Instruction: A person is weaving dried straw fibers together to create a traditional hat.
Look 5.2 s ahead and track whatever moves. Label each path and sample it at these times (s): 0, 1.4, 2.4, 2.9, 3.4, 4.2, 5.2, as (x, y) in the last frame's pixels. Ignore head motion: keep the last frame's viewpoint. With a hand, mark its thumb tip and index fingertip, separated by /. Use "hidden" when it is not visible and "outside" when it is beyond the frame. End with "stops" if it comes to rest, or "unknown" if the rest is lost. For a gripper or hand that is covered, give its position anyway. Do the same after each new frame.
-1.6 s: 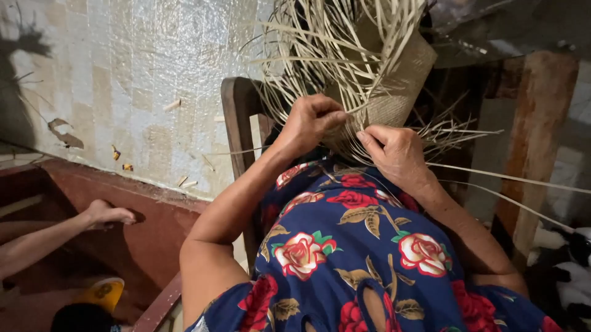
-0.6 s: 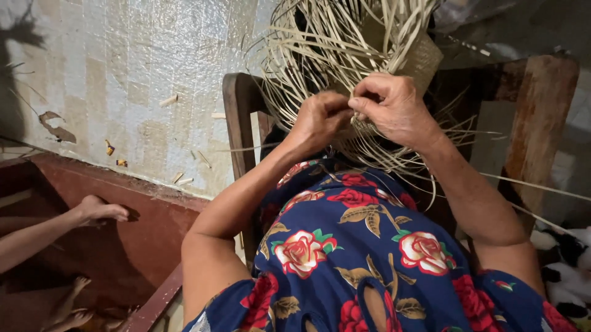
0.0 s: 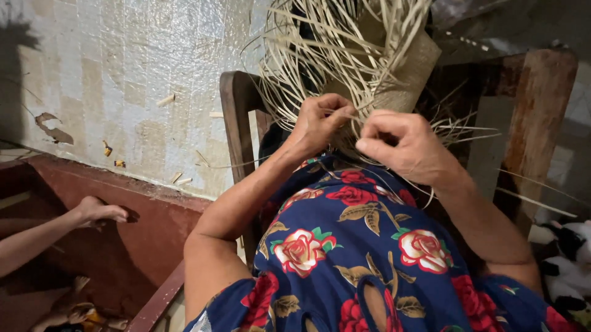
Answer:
left hand: (354, 112)/(357, 112) (359, 117)/(355, 117) (363, 112)/(361, 113) (363, 111)/(362, 112) (361, 114)/(355, 117) (372, 115)/(366, 120) (364, 108)/(362, 115)
right hand: (356, 143)/(359, 147) (379, 93)/(373, 75) (369, 128)/(383, 135) (374, 134)/(375, 128) (384, 91)/(378, 68) (375, 128)/(387, 144) (369, 130)/(372, 123)

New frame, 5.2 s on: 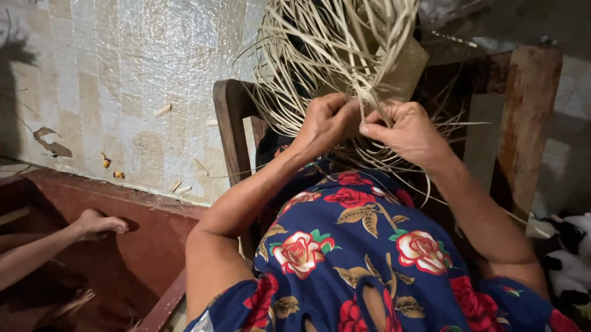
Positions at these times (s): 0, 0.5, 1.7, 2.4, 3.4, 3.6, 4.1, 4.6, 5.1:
partly woven straw hat: (369, 76) (368, 76) (371, 75) (372, 79) (372, 66) (374, 67) (371, 63) (368, 61) (366, 60)
left hand: (355, 110)/(354, 117) (365, 115)/(355, 117) (365, 108)/(360, 114) (310, 11)/(318, 22) (361, 100)/(352, 104) (369, 101)/(362, 102) (374, 99)/(355, 93) (360, 99)/(350, 94) (361, 96)/(351, 90)
right hand: (361, 131)/(364, 125) (375, 119)/(374, 115) (425, 135)/(461, 108) (382, 162)/(379, 164) (380, 131)/(376, 123) (432, 108)/(430, 110) (452, 86)/(458, 85) (365, 94)/(362, 88) (372, 90)/(370, 84)

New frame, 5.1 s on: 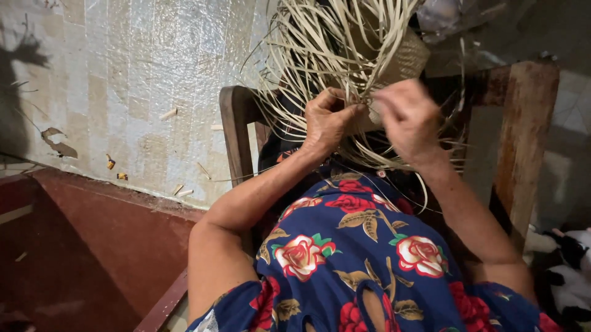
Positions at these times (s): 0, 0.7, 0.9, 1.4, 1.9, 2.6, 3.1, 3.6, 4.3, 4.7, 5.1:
left hand: (365, 106)/(355, 100) (361, 95)/(351, 109) (342, 87)/(345, 111) (361, 122)/(346, 108) (344, 129)/(342, 125) (345, 117)/(345, 112) (351, 117)/(353, 116) (351, 120)/(351, 117) (350, 126)/(349, 123) (348, 120)/(349, 121) (355, 119)/(352, 123)
right hand: (376, 100)/(374, 95) (296, 177)/(291, 173) (374, 106)/(381, 107) (363, 126)/(365, 130) (358, 129)/(360, 130) (339, 104)/(342, 104) (346, 135)/(348, 133) (357, 135)/(358, 133) (371, 115)/(357, 99) (353, 127)/(353, 115) (363, 139)/(366, 140)

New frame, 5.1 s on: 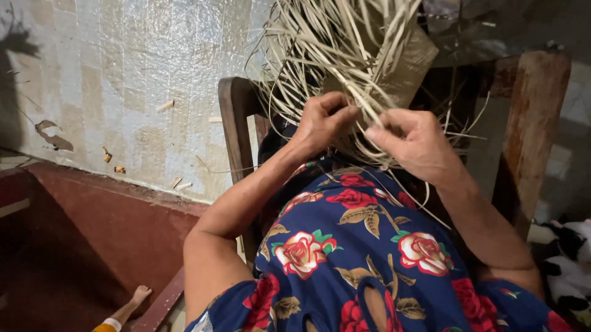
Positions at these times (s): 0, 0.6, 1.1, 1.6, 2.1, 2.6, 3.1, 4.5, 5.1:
left hand: (357, 112)/(354, 117) (356, 119)/(350, 120) (354, 107)/(349, 114) (367, 117)/(364, 114) (363, 118)/(361, 119) (358, 106)/(359, 110) (370, 111)/(363, 112) (358, 101)/(358, 103) (360, 95)/(362, 99)
right hand: (366, 133)/(369, 134) (376, 112)/(364, 97) (358, 133)/(361, 126) (366, 133)/(373, 134) (376, 109)/(371, 95) (358, 125)/(366, 121) (372, 124)/(380, 122) (387, 130)/(410, 111) (385, 147)/(384, 151)

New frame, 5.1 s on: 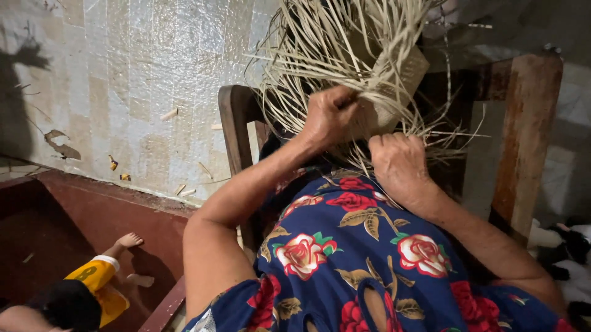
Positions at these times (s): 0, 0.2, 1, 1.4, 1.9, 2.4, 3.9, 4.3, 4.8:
left hand: (356, 99)/(358, 104) (317, 37)/(324, 46) (375, 107)/(364, 108) (368, 104)/(362, 107) (369, 108)/(356, 107) (368, 111)/(360, 114) (344, 137)/(344, 132) (336, 131)/(341, 130) (344, 122)/(349, 121)
right hand: (383, 150)/(381, 154) (380, 155)/(377, 160) (371, 147)/(372, 146) (407, 120)/(407, 97) (368, 107)/(357, 100) (344, 118)/(345, 119) (354, 137)/(357, 139) (335, 122)/(333, 115) (340, 108)/(339, 105)

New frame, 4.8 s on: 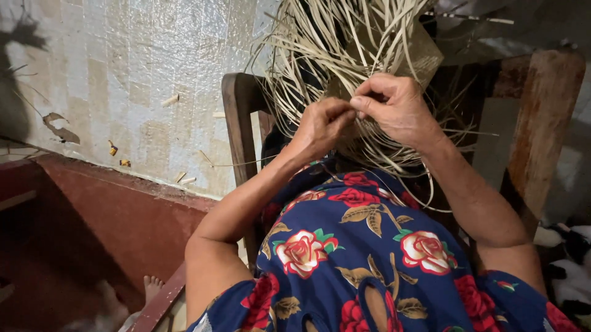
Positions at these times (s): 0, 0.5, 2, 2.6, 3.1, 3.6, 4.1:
left hand: (353, 116)/(358, 115) (358, 116)/(362, 116) (355, 94)/(357, 104) (366, 114)/(360, 117) (361, 119)/(356, 119) (365, 112)/(363, 115) (370, 118)/(357, 119)
right hand: (351, 101)/(350, 98) (355, 146)/(362, 142) (359, 114)/(361, 114) (366, 139)/(369, 140) (384, 102)/(375, 88) (355, 139)/(371, 137) (379, 129)/(389, 128)

